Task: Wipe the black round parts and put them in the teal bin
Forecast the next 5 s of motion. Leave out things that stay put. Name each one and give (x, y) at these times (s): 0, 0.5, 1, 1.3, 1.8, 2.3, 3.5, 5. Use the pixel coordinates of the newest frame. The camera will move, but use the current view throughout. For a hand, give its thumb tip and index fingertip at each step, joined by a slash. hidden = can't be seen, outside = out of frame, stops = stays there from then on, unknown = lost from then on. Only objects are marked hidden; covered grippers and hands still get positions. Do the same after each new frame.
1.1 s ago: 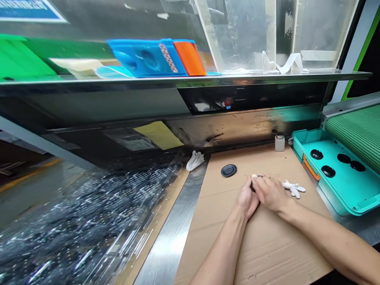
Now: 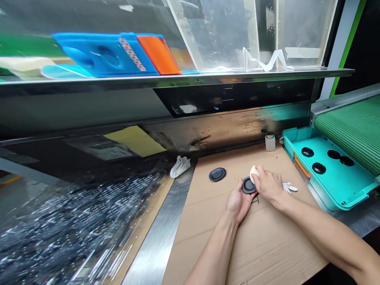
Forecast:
black round part: (249, 185) (243, 184) (246, 183) (250, 183) (240, 183) (240, 186) (257, 196) (240, 189)
cream half-round sponge: (254, 173) (267, 166) (273, 167) stops
small white cloth: (289, 188) (276, 184) (261, 180) (255, 177) (262, 173) (262, 175) hidden (264, 174)
left hand: (242, 179)/(253, 176) (235, 179)/(246, 175) (241, 178)/(248, 171) (246, 179)/(251, 171) (233, 174)/(243, 173) (234, 179)/(247, 176) (251, 178)/(261, 199) (239, 186)/(249, 181)
right hand: (250, 184)/(253, 180) (267, 168)/(269, 160) (260, 185)/(257, 179) (256, 186)/(254, 185) (262, 176)/(261, 177) (259, 175)/(258, 177) (258, 188)/(256, 190) (262, 175)/(259, 175)

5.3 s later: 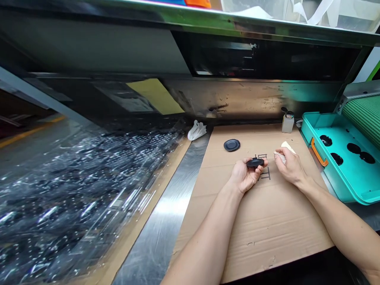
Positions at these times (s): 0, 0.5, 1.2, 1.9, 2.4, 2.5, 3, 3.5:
black round part: (255, 163) (267, 170) (269, 174) (267, 172) (256, 165) (253, 164) (259, 156) (260, 157)
left hand: (254, 160)/(265, 157) (264, 158)/(273, 168) (267, 159)/(275, 176) (265, 159)/(272, 172) (257, 159)/(268, 162) (254, 160)/(264, 159) (272, 161)/(254, 143) (272, 161)/(254, 143)
right hand: (276, 155)/(275, 153) (270, 162)/(268, 164) (272, 164)/(271, 167) (270, 163)/(268, 165) (275, 160)/(272, 160) (277, 158)/(274, 159) (277, 159)/(275, 161) (275, 161)/(273, 162)

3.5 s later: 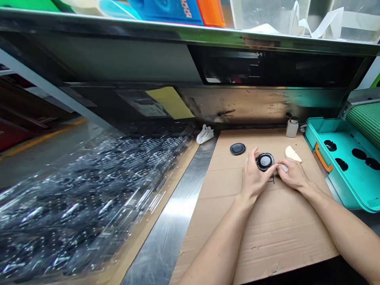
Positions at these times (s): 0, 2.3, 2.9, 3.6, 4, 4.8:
black round part: (265, 162) (236, 149) stops
black round part: hidden (303, 132) (267, 161) (264, 161) (270, 163) (269, 166)
cream half-round sponge: (293, 154) (293, 154) (274, 155) (277, 159) (273, 167) (271, 162)
small white cloth: (283, 167) hidden (307, 180) stops
left hand: (276, 165)/(259, 148) (308, 126)/(306, 123) (263, 155)/(271, 154) (259, 155)/(268, 152) (265, 156)/(274, 154) (264, 158)/(272, 158)

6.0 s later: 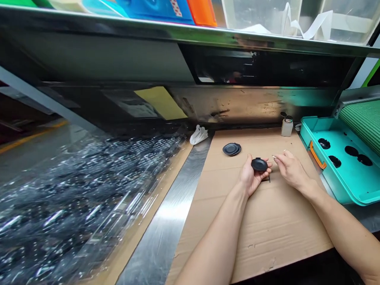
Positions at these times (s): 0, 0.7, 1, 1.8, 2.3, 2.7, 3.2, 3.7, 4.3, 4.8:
black round part: (259, 165) (269, 171) (270, 172) (269, 175) (270, 173) (268, 172) (270, 174) (266, 169) (272, 175) (271, 174)
left hand: (252, 156)/(267, 159) (264, 155)/(276, 168) (266, 158)/(276, 173) (268, 159)/(277, 172) (268, 160)/(277, 171) (267, 161)/(276, 169) (268, 160)/(276, 171) (264, 161)/(274, 167) (270, 162)/(279, 172) (268, 162)/(277, 170)
right hand: (275, 160)/(272, 161) (272, 165)/(272, 168) (272, 166)/(272, 170) (272, 167)/(272, 170) (271, 167)/(271, 169) (271, 167)/(271, 169) (271, 167)/(271, 170) (274, 163)/(273, 167) (274, 168)/(275, 171) (273, 166)/(274, 170)

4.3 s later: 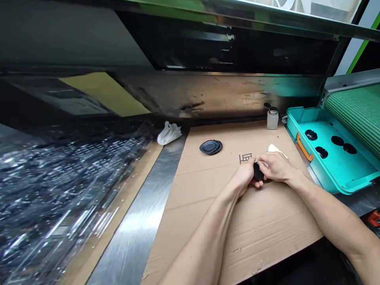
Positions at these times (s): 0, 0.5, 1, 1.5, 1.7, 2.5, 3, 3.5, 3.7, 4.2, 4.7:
black round part: (258, 172) (257, 171) (257, 171) (235, 163) (236, 162) (243, 160) (247, 160) (250, 160) (249, 160) (251, 160) (256, 161)
cream half-round sponge: (276, 150) (276, 150) (276, 150) (273, 148) (272, 148) (250, 157) (257, 161) (254, 159) (253, 163) (274, 148) (275, 149)
left hand: (256, 158)/(265, 168) (254, 158)/(264, 166) (254, 159)/(264, 167) (234, 158)/(246, 155) (234, 156)/(247, 154) (243, 155)/(253, 149) (241, 154)/(251, 149) (244, 153)/(254, 151) (243, 154)/(253, 151) (265, 162)/(242, 140) (265, 165)/(250, 146)
right hand: (260, 163)/(262, 167) (259, 162)/(261, 166) (259, 165)/(262, 169) (262, 156)/(267, 161) (270, 156)/(270, 148) (250, 164)/(246, 156) (253, 169)/(253, 152) (256, 161)/(252, 158) (256, 160)/(252, 154) (274, 148)/(274, 143) (274, 148)/(274, 143)

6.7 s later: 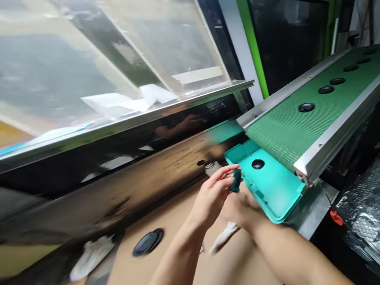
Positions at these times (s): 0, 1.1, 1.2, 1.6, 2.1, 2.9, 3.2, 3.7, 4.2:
black round part: (236, 180) (168, 244) (172, 244) (176, 246) (175, 244) (170, 244) (174, 244) (192, 245) (193, 250)
small white cloth: (224, 237) (197, 212) (210, 207) (209, 155) (213, 156) (203, 150) (181, 218) (195, 232) (201, 232)
left hand: (236, 179)/(240, 168) (156, 242)/(165, 234) (160, 241)/(168, 230) (160, 238)/(177, 229) (161, 240)/(177, 225) (148, 241)/(177, 225) (153, 241)/(182, 229) (177, 232)/(202, 234) (182, 230)/(204, 243)

